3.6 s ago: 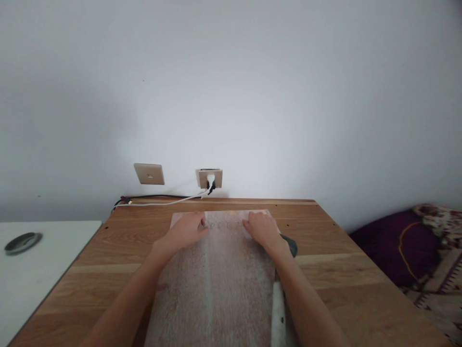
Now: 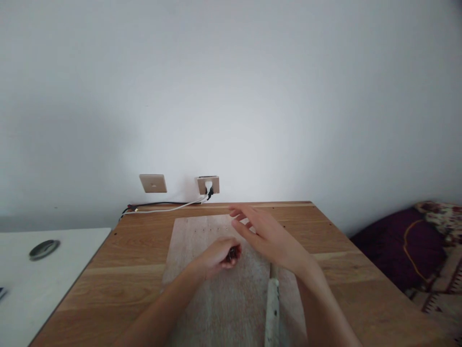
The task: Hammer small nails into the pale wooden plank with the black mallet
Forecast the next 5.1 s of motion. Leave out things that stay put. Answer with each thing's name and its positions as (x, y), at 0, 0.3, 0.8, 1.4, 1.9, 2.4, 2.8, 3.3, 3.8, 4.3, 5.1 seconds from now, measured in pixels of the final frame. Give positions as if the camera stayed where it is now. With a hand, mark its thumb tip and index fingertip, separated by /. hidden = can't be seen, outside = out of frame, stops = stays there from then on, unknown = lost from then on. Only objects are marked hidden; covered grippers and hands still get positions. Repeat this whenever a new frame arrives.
pale wooden plank: (222, 277) (222, 277) (230, 277) (193, 269) (168, 273) (210, 273) (216, 273) stops
black mallet with white handle: (274, 286) (274, 286) (273, 291) (224, 291) (188, 295) (248, 293) (262, 298) (288, 291) (290, 282) (292, 282) (276, 266)
bunch of small nails: (232, 254) (234, 256) (234, 260) (189, 264) (148, 262) (194, 273) (217, 262) stops
left hand: (240, 239)/(241, 246) (231, 261)/(239, 263) (222, 292)/(232, 279) (148, 321)/(159, 290) (85, 314)/(79, 294) (135, 327)/(147, 311) (202, 269)/(211, 263) (219, 252)/(221, 258) (247, 229)/(249, 228) (248, 229)/(251, 229) (244, 229)/(250, 220)
right hand: (235, 222)/(227, 212) (257, 244)/(247, 231) (305, 297)/(296, 282) (259, 328)/(254, 305) outside/(212, 316) (279, 332)/(273, 303) (260, 313)/(257, 291) (286, 305)/(280, 283) (291, 292)/(286, 263) (288, 287)/(283, 268) (271, 265)/(266, 253)

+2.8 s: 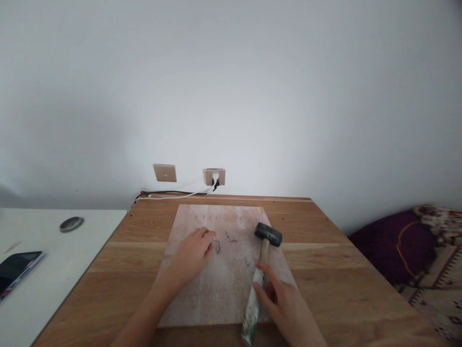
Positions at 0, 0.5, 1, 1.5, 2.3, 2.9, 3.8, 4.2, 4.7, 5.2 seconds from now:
black mallet with white handle: (259, 274) (282, 270) (284, 263) (287, 264) (273, 250) (288, 264) (284, 265) (266, 247) (266, 247) (272, 246)
left hand: (208, 246)/(216, 242) (222, 235)/(224, 240) (248, 217)/(251, 217) (249, 217)/(252, 218) (245, 217)/(252, 210) (241, 236)/(243, 238) (242, 217)/(243, 216) (238, 217)/(245, 210) (235, 231)/(235, 227) (225, 221)/(226, 225)
right hand: (257, 283)/(255, 268) (280, 277)/(276, 262) (284, 269)/(282, 246) (282, 265)/(279, 251) (269, 246)/(265, 238) (281, 261)/(280, 254) (278, 261)/(274, 252) (262, 242)/(258, 234) (262, 243)/(259, 234) (266, 240)/(266, 233)

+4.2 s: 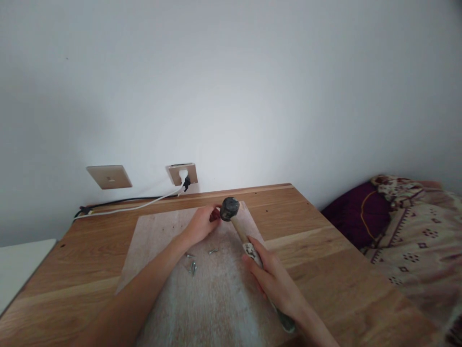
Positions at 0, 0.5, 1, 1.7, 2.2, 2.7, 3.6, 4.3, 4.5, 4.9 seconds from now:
black mallet with white handle: (251, 253) (252, 251) (258, 248) (257, 250) (250, 249) (236, 254) (247, 248) (230, 254) (225, 254) (229, 253)
left hand: (217, 221)/(224, 210) (213, 242)/(213, 236) (200, 231)/(202, 236) (209, 220)/(212, 228) (213, 221)/(215, 223) (208, 222)/(212, 211) (198, 219)/(201, 220) (199, 223)/(203, 212) (194, 225)/(198, 213) (183, 260)/(185, 259)
right hand: (246, 253)/(241, 241) (246, 253)/(243, 239) (251, 248)/(251, 235) (249, 250)/(248, 238) (242, 249)/(239, 239) (229, 257)/(226, 242) (239, 248)/(237, 244) (223, 257)/(220, 245) stops

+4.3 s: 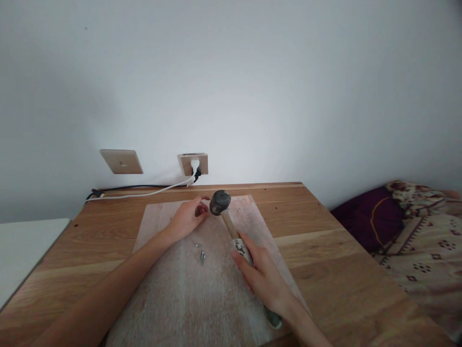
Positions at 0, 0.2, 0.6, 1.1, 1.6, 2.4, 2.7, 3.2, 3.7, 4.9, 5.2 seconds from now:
black mallet with white handle: (240, 248) (234, 247) (239, 246) (238, 247) (233, 248) (226, 249) (234, 249) (235, 249) (235, 253) (218, 246) (217, 247)
left hand: (208, 214)/(213, 204) (203, 216)/(208, 204) (192, 249)/(194, 248) (194, 216)/(196, 222) (200, 215)/(204, 211) (186, 229)/(186, 228) (198, 260)/(205, 256) (184, 229)/(186, 237) (183, 221)/(192, 221) (189, 217)/(195, 208) (189, 217)/(193, 205)
right hand: (234, 250)/(229, 238) (229, 250)/(225, 236) (231, 249)/(229, 236) (231, 250)/(229, 236) (226, 251)/(223, 237) (220, 253)/(218, 240) (225, 251)/(224, 240) (227, 253)/(225, 240) (229, 259)/(226, 241) (212, 252)/(210, 236) (211, 253)/(209, 237)

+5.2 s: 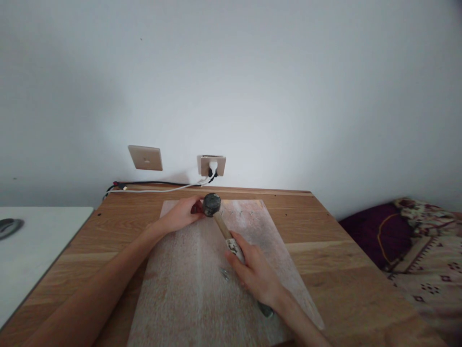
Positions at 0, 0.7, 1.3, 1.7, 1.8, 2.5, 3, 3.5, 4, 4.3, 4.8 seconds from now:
black mallet with white handle: (232, 246) (262, 254) (253, 258) (224, 247) (221, 248) (257, 250) (250, 251) (236, 253) (212, 248) (239, 264) (245, 278)
left hand: (204, 215)/(207, 204) (222, 262)/(226, 267) (195, 215)/(199, 216) (194, 216)/(200, 204) (193, 218)/(199, 201) (236, 294)/(238, 294) (187, 212)/(191, 214) (188, 216)/(189, 216) (183, 216)/(187, 204) (188, 217)/(190, 207) (187, 213)/(188, 205)
right hand: (227, 251)/(224, 236) (254, 255)/(251, 245) (243, 259)/(240, 245) (219, 253)/(215, 239) (216, 253)/(213, 240) (248, 250)/(246, 240) (242, 255)/(239, 241) (228, 256)/(225, 242) (206, 253)/(201, 244) (232, 265)/(226, 258) (235, 273)/(245, 287)

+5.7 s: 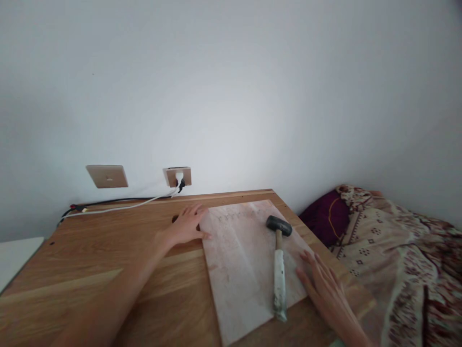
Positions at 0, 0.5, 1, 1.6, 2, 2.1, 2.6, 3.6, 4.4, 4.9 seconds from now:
pale wooden plank: (249, 255) (271, 247) (209, 261) (203, 263) stops
black mallet with white handle: (279, 259) (299, 248) (233, 265) (235, 261) stops
bunch of small nails: (237, 214) (251, 208) (201, 217) (202, 219) (202, 219) (202, 219) (202, 219) (202, 219) (190, 217) (182, 216)
left hand: (210, 237)/(208, 211) (230, 222)/(229, 214) (168, 222)/(168, 221) (171, 224)/(181, 226) (173, 223)/(176, 227) (174, 216)/(172, 220) (177, 214)/(179, 216) (191, 216)/(187, 220) (189, 214)/(186, 223) (187, 208)/(186, 211)
right hand: (303, 275)/(305, 253) (337, 275)/(320, 265) (281, 301)/(275, 279) (232, 291)/(225, 275) (232, 214)/(232, 215) (228, 211)/(230, 212) (230, 214)/(223, 214) (211, 218)/(212, 217) (200, 218)/(198, 223) (201, 215)/(196, 220)

